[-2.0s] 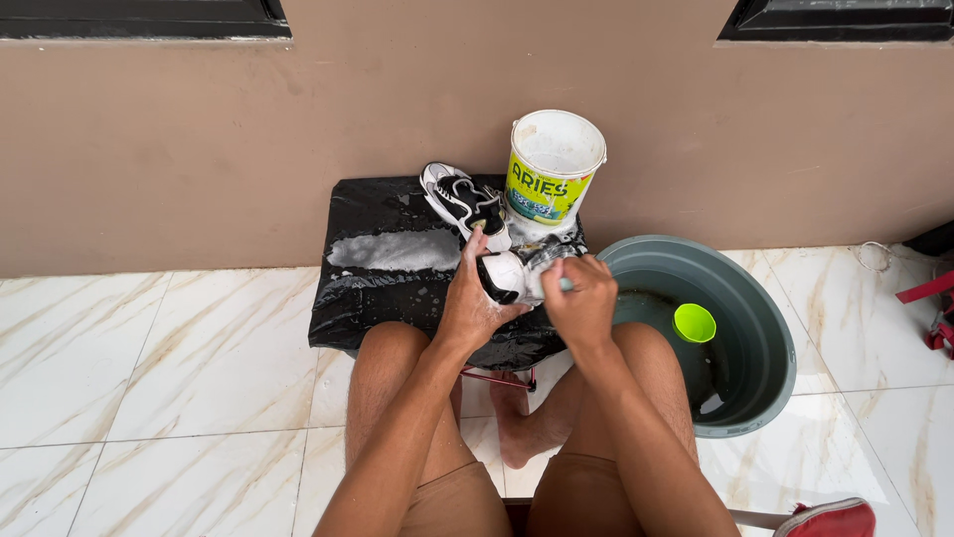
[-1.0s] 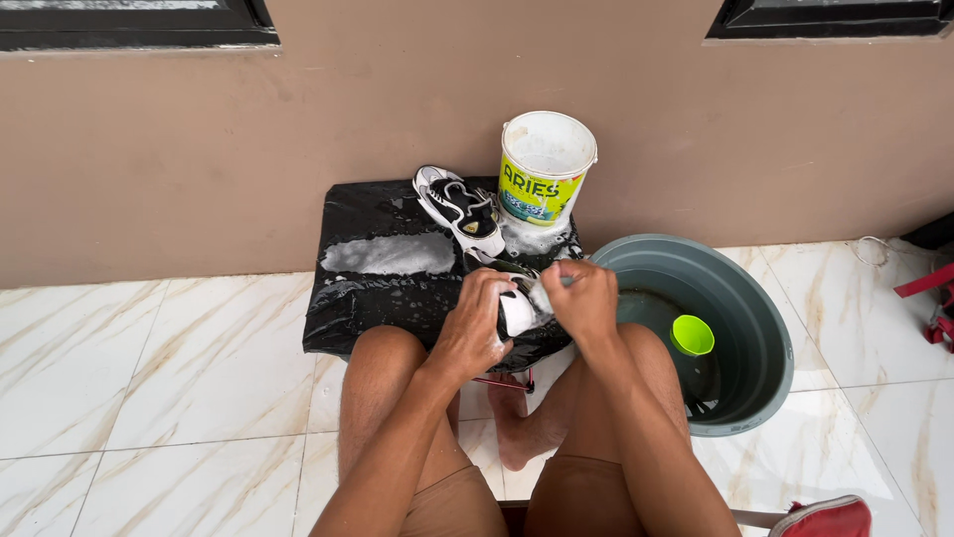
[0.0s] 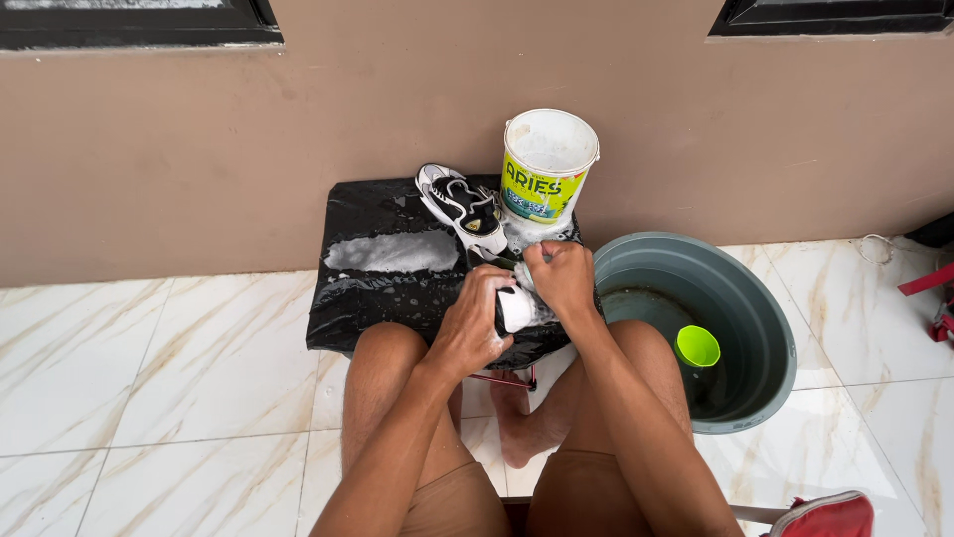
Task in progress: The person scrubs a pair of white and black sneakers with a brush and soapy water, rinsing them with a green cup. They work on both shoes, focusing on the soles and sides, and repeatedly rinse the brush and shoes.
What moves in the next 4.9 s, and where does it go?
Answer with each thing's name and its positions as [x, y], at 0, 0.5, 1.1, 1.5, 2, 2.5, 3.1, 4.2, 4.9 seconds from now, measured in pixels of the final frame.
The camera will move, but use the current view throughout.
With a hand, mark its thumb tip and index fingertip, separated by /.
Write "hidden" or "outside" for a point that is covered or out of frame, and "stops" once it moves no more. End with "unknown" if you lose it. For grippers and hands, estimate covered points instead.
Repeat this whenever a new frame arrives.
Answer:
white and black sneaker: [522, 295] [516, 297] [504, 286] [499, 280] [487, 274] [475, 263] [474, 262] [497, 309] [510, 288]
pale green scrub brush: [531, 272] [527, 274] [536, 289] [516, 297] [504, 288] [500, 301] [492, 279] [529, 301] [544, 289]
left hand: [510, 338]/[513, 284] [505, 325]/[507, 277] [500, 320]/[485, 265] [506, 309]/[482, 262] [492, 300]/[459, 254] [476, 264]/[430, 256] [473, 267]/[433, 259] [514, 316]/[462, 296] [516, 295]/[488, 289]
right hand: [540, 247]/[546, 276] [529, 250]/[552, 277] [531, 271]/[537, 301] [512, 281]/[515, 305] [519, 264]/[512, 306] [508, 287]/[499, 301] [499, 276]/[495, 296] [524, 288]/[523, 305] [538, 272]/[536, 302]

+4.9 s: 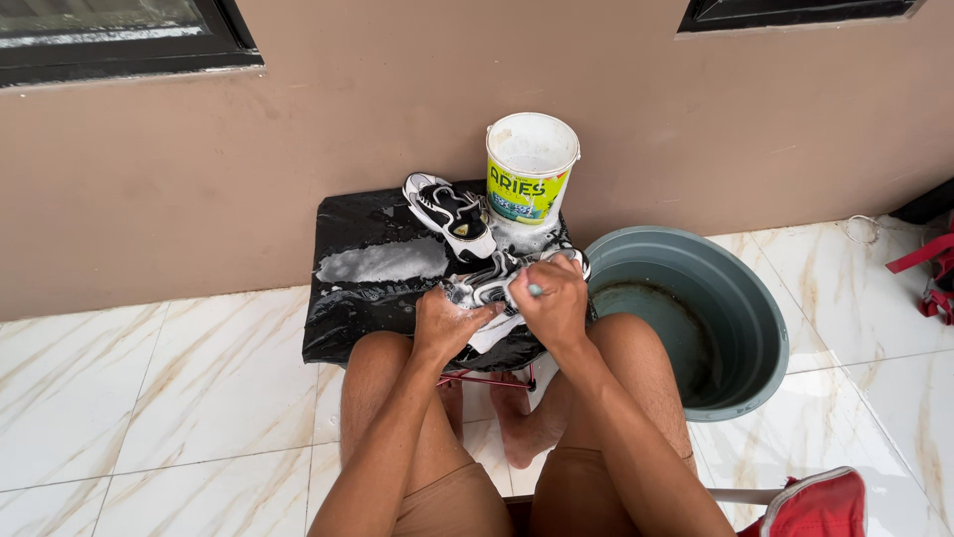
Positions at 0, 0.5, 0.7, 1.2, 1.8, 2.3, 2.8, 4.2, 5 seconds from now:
white and black sneaker: [499, 289] [506, 305] [518, 307] [516, 306] [517, 301] [511, 296] [487, 274] [502, 281] [500, 281]
pale green scrub brush: [532, 288] [535, 290] [581, 274] [583, 274] [587, 268] [576, 267] [539, 271] [499, 328] [497, 337]
left hand: [505, 295]/[478, 291] [500, 306]/[484, 298] [502, 303]/[487, 296] [489, 289]/[479, 302] [483, 283]/[478, 289] [475, 282]/[474, 291] [433, 274]/[431, 311] [463, 274]/[460, 305] [457, 274]/[454, 308]
right hand: [525, 272]/[526, 302] [524, 277]/[532, 302] [576, 260]/[576, 277] [582, 258]/[576, 278] [587, 248]/[586, 263] [572, 253]/[574, 276] [531, 254]/[533, 277] [489, 311]/[490, 332] [486, 323]/[490, 344]

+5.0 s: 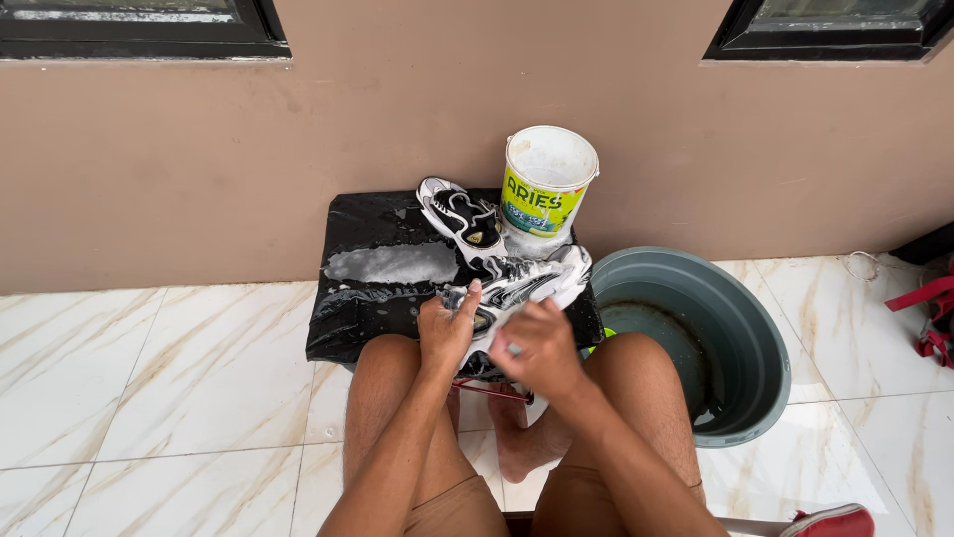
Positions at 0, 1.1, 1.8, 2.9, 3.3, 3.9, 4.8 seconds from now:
white and black sneaker: [516, 291] [524, 312] [523, 309] [514, 291] [519, 300] [521, 308] [516, 308]
pale green scrub brush: [513, 348] [584, 292] [582, 294] [556, 304] [539, 321] [560, 303] [534, 306]
left hand: [474, 281]/[467, 315] [490, 290]/[482, 324] [493, 294]/[481, 325] [474, 287]/[467, 320] [489, 291]/[482, 317] [488, 289]/[488, 308] [484, 289]/[486, 308]
right hand: [502, 332]/[505, 354] [580, 276]/[579, 295] [579, 274]/[577, 298] [546, 286]/[551, 311] [530, 303]/[534, 329] [558, 279]/[555, 307] [529, 285]/[529, 309]

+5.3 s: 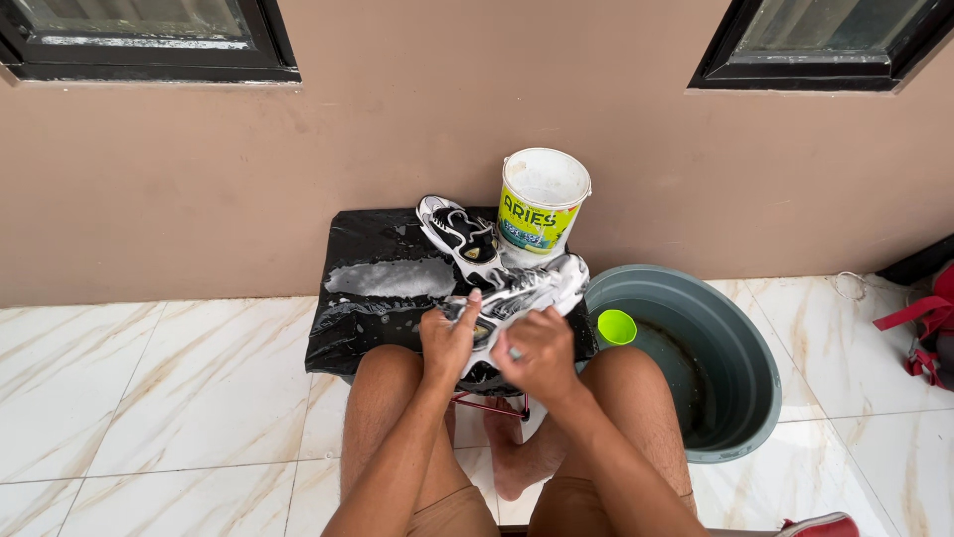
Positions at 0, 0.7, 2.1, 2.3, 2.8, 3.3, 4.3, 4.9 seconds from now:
white and black sneaker: [517, 300] [499, 301] [502, 345] [500, 347] [511, 359] [529, 296] [528, 307] [524, 305]
pale green scrub brush: [514, 352] [525, 347] [573, 309] [585, 301] [576, 302] [628, 277] [517, 377] hidden
left hand: [479, 298]/[480, 317] [478, 301]/[475, 307] [472, 320]/[544, 309] [463, 333]/[532, 326] [487, 379]/[509, 329] [529, 321]/[505, 289] [526, 287]/[519, 311] [523, 283]/[508, 308]
right hand: [504, 333]/[509, 356] [517, 330]/[525, 346] [573, 310]/[577, 308] [587, 305]/[591, 302] [578, 304]/[579, 301] [628, 284]/[625, 291] [499, 363]/[514, 378] [471, 386]/[497, 399]

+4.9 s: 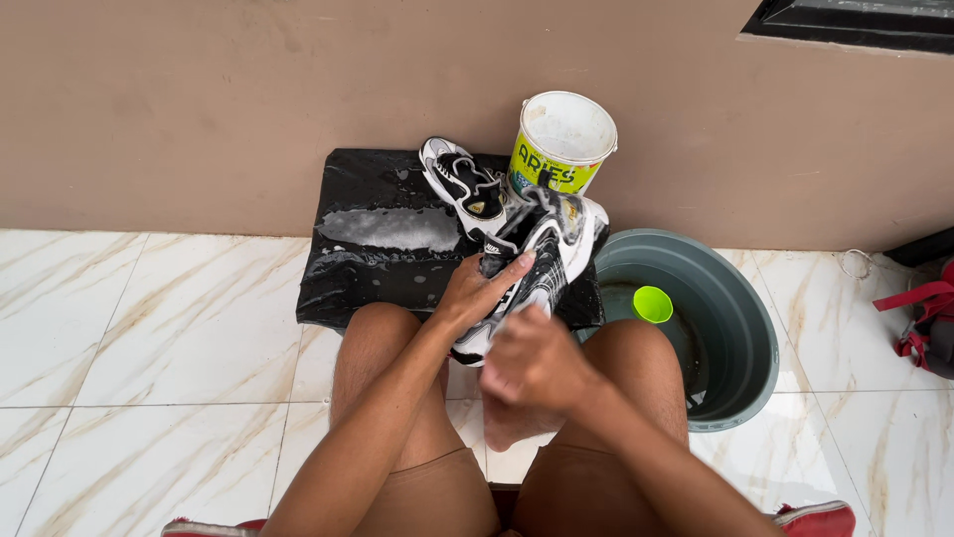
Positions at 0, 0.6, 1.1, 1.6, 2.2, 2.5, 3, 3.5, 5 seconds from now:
white and black sneaker: [537, 273] [550, 276] [557, 285] [548, 280] [533, 286] [538, 282] [537, 273] [541, 278] [536, 263]
pale green scrub brush: hidden hidden [513, 392] [541, 351] [576, 302] [556, 334] [530, 362] [504, 389] hidden
left hand: [538, 250]/[518, 274] [511, 257]/[500, 290] [529, 268]/[519, 299] [531, 265]/[524, 301] [522, 261]/[518, 295] [523, 256]/[518, 283] [515, 244]/[510, 275] [549, 285]/[525, 283] [528, 258]/[510, 272]
right hand: [474, 358]/[500, 372] [475, 354]/[497, 367] [480, 363]/[507, 369] [499, 299]/[518, 318] [565, 279]/[574, 302] [544, 315]/[555, 327] [465, 371]/[492, 384] [477, 375]/[502, 385] [519, 297]/[530, 317]

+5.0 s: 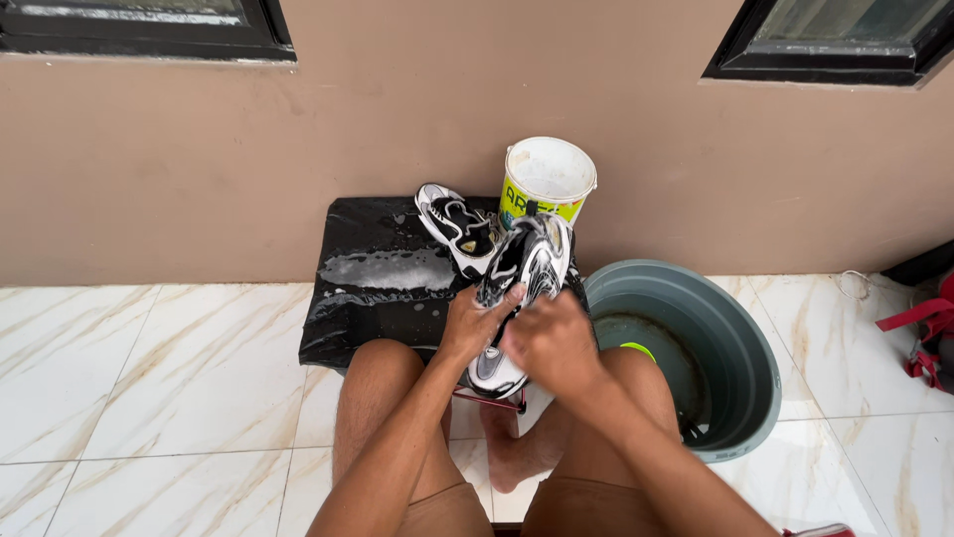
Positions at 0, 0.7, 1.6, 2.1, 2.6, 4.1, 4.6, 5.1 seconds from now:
white and black sneaker: [525, 294] [526, 301] [522, 303] [522, 296] [517, 298] [526, 316] [517, 324] [513, 330]
pale green scrub brush: hidden [490, 406] [561, 305] [524, 375] [508, 410] [526, 387] [550, 320] hidden
left hand: [517, 289]/[501, 304] [522, 293]/[512, 290] [499, 283]/[493, 305] [498, 284]/[495, 305] [493, 281]/[491, 311] [506, 298]/[507, 329] [493, 297]/[487, 332] [514, 294]/[506, 328]
right hand: [508, 326]/[520, 344] [476, 389]/[499, 408] [550, 287]/[559, 312] [499, 361]/[522, 374] [481, 387]/[508, 401] [505, 370]/[534, 389] [537, 300]/[554, 322] [515, 314]/[547, 327]

